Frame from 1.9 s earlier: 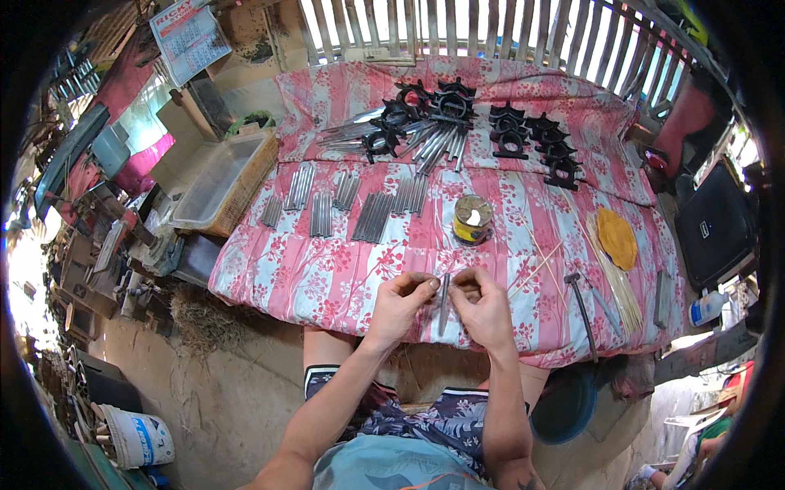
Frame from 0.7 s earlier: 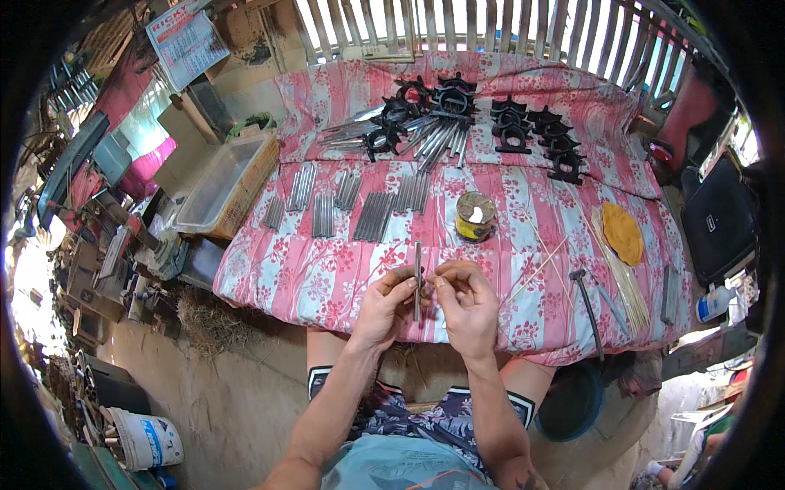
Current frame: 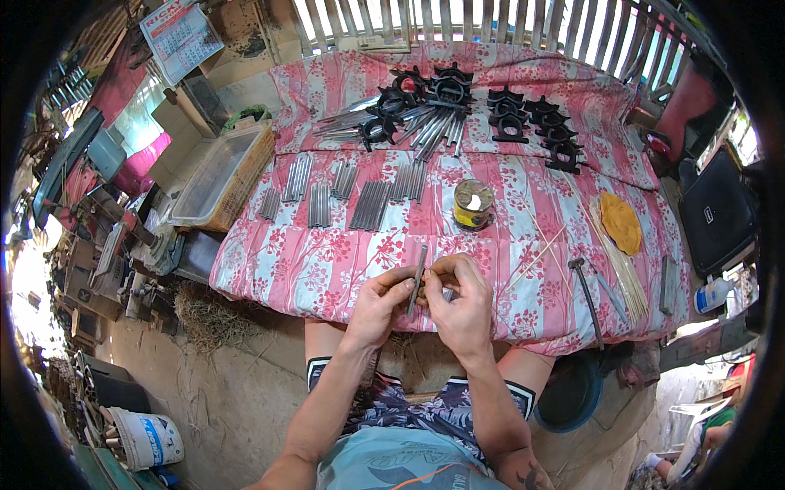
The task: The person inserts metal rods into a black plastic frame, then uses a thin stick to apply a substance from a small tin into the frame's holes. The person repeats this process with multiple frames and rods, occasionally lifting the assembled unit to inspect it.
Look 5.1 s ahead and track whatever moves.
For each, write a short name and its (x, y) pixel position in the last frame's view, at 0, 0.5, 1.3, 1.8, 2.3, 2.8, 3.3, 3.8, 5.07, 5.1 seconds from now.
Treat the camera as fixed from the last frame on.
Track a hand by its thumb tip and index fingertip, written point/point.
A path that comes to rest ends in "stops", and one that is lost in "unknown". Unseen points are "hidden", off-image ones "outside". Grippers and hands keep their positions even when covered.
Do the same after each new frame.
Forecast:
silver metal rod: (417, 281) (424, 283) (434, 286) (434, 286) hidden hidden hidden hidden hidden hidden
silver metal rod: hidden hidden (345, 176) (374, 209) (411, 284) (410, 287) (412, 291) hidden hidden hidden
left hand: (411, 283)/(421, 270) (414, 260)/(418, 255) (341, 173)/(334, 170) (358, 196)/(370, 196) (404, 285)/(412, 271) (402, 289)/(411, 275) (406, 274)/(411, 270) (400, 258)/(403, 255) (407, 279)/(411, 266) (407, 279)/(411, 266)
right hand: (430, 274)/(434, 270) (431, 267)/(439, 262) (460, 261)/(460, 259) (449, 260)/(451, 259) (429, 283)/(431, 280) (417, 286)/(425, 283) (419, 280)/(424, 274) (418, 261)/(418, 256) (424, 274)/(428, 272) (423, 275)/(428, 273)

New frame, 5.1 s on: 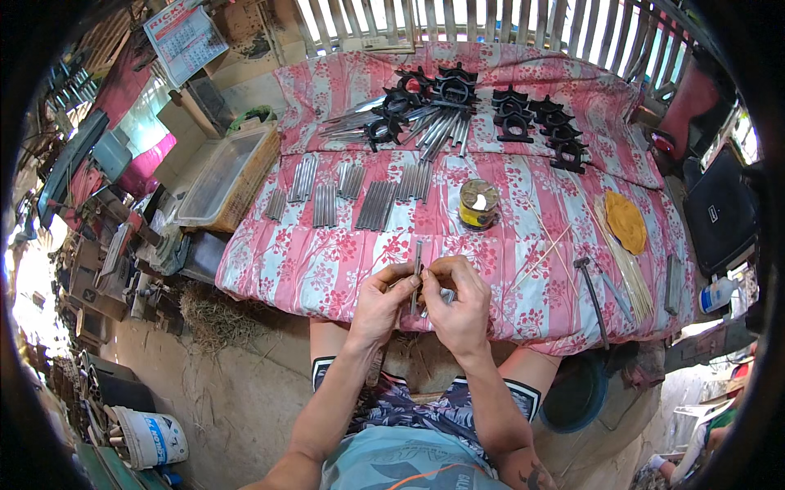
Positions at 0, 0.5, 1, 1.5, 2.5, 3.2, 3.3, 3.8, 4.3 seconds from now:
silver metal rod: hidden hidden hidden (305, 170) (403, 279) (409, 283) (409, 282) (393, 289) (409, 285)
left hand: (413, 278)/(417, 266) (408, 263)/(415, 258) (393, 236)/(398, 233) (305, 180)/(301, 178) (397, 276)/(402, 262) (405, 286)/(404, 271) (403, 283)/(404, 270) (388, 255)/(392, 249) (302, 195)/(296, 190)
right hand: (429, 274)/(433, 272) (421, 273)/(426, 268) (409, 243)/(405, 240) (423, 266)/(423, 264) (425, 277)/(429, 273) (414, 275)/(421, 272) (415, 277)/(421, 273) (411, 262)/(413, 249) (436, 261)/(437, 257)

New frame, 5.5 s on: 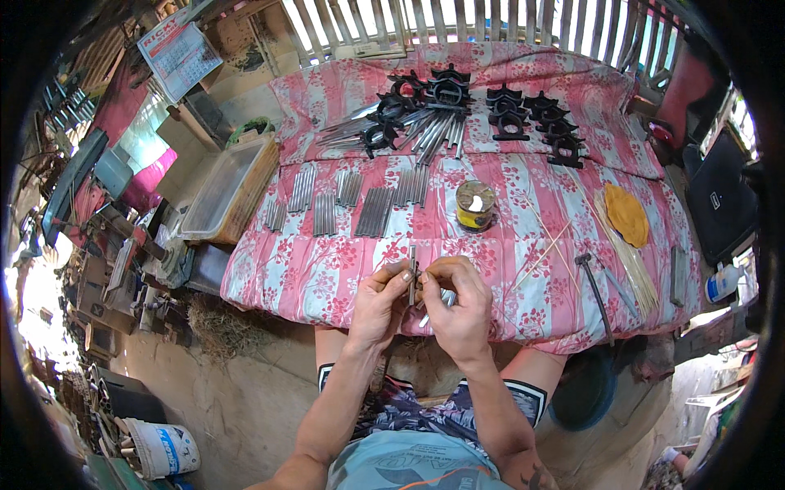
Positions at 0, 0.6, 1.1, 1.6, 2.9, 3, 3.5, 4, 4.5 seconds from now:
bunch of strung metal rods: hidden hidden hidden (442, 301) (549, 255) (552, 257) (560, 273) stops
short silver metal rod: (412, 277) (410, 279) (406, 291) hidden hidden hidden hidden hidden hidden
left hand: (402, 273)/(409, 262) (406, 279)/(410, 268) (397, 271)/(401, 265) (338, 254)/(341, 248) (443, 271)/(448, 267) (386, 275)/(396, 269) (479, 304)/(485, 271) (478, 302)/(482, 298) (484, 311)/(486, 306)
right hand: (429, 277)/(433, 274) (420, 275)/(427, 274) (416, 281)/(420, 274) (487, 302)/(491, 301) (540, 271)/(547, 267) (544, 275)/(551, 272) (484, 312)/(484, 300) (487, 310)/(489, 306) (492, 313)/(491, 305)

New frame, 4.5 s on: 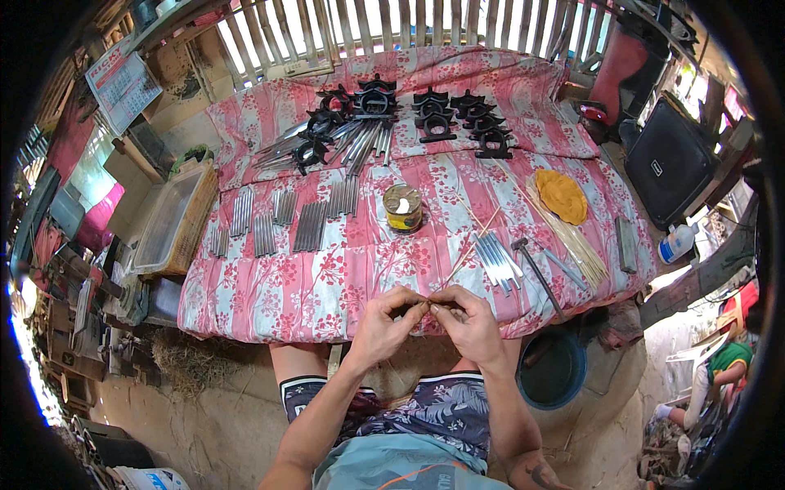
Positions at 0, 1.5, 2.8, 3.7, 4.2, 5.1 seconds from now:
black pagoda-shaped plastic frame: (493, 145) (493, 145) (493, 145) (493, 145) (495, 145) (375, 283)
left hand: (424, 308)/(426, 303) (426, 307)/(431, 302) (428, 303)/(429, 300) (471, 184)/(470, 162) (482, 160)/(482, 146) (373, 313)/(379, 298)
right hand: (433, 308)/(431, 301) (439, 308)/(441, 301) (440, 307)/(442, 295) (450, 296)/(455, 290) (446, 295)/(452, 289) (383, 321)/(381, 313)

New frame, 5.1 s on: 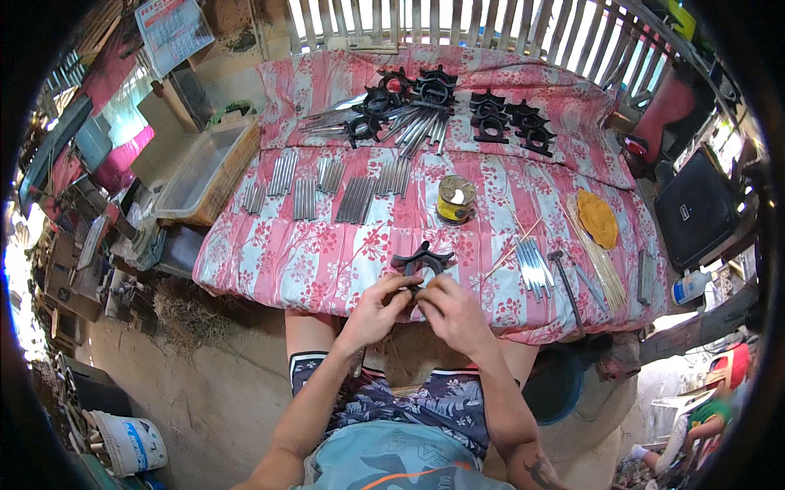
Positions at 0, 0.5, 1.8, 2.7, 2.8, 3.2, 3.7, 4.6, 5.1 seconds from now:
thin bamboo stick: (514, 246) (514, 246) (514, 223) (504, 250) (489, 254) (486, 254) (486, 251) hidden hidden
thin bamboo stick: (500, 238) (500, 238) (500, 238) (500, 238) (500, 238) (500, 238) (500, 238) (507, 223) (511, 212)
left hand: (407, 297)/(415, 283) (415, 302)/(419, 284) (402, 298)/(400, 290) stops
right hand: (420, 305)/(419, 298) (422, 298)/(421, 289) (511, 198)/(522, 202) (446, 281)/(445, 276) (436, 285)/(435, 276) (436, 283)/(434, 277) (431, 282)/(431, 278) (484, 215)/(491, 215) (476, 227)/(480, 224)

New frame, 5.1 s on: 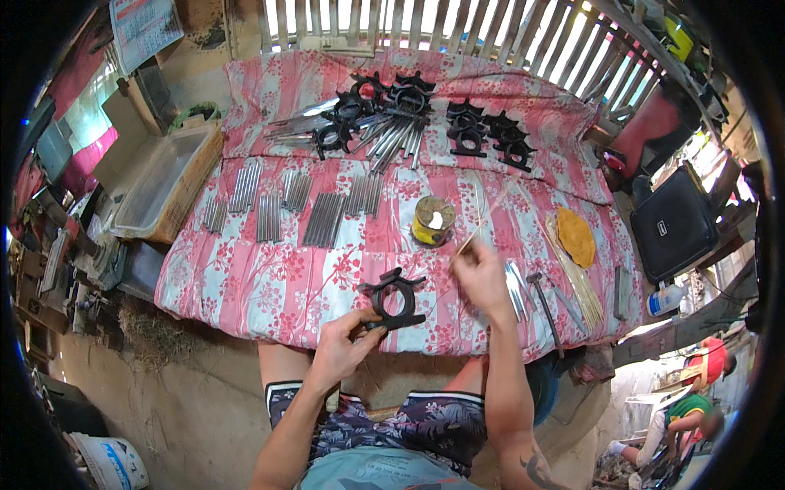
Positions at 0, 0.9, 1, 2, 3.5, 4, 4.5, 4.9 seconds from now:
small hammer: (547, 311) (547, 311) (547, 311) hidden (547, 302) (576, 288) (426, 350) (425, 348)
thin bamboo stick: (483, 224) (501, 194) (500, 201) (460, 301) hidden (479, 226) hidden hidden
left hand: (381, 329)/(377, 315) (384, 329)/(380, 317) (384, 329)/(380, 316) (386, 329)/(384, 318) (385, 341)/(376, 326) (387, 339)/(383, 327) stops
right hand: (453, 251)/(457, 247) (468, 210)/(468, 203) (473, 215)/(472, 206) (400, 322)/(400, 318) (556, 318)/(560, 318) (578, 303)/(583, 295) (446, 378)/(436, 354) (446, 373)/(432, 347)

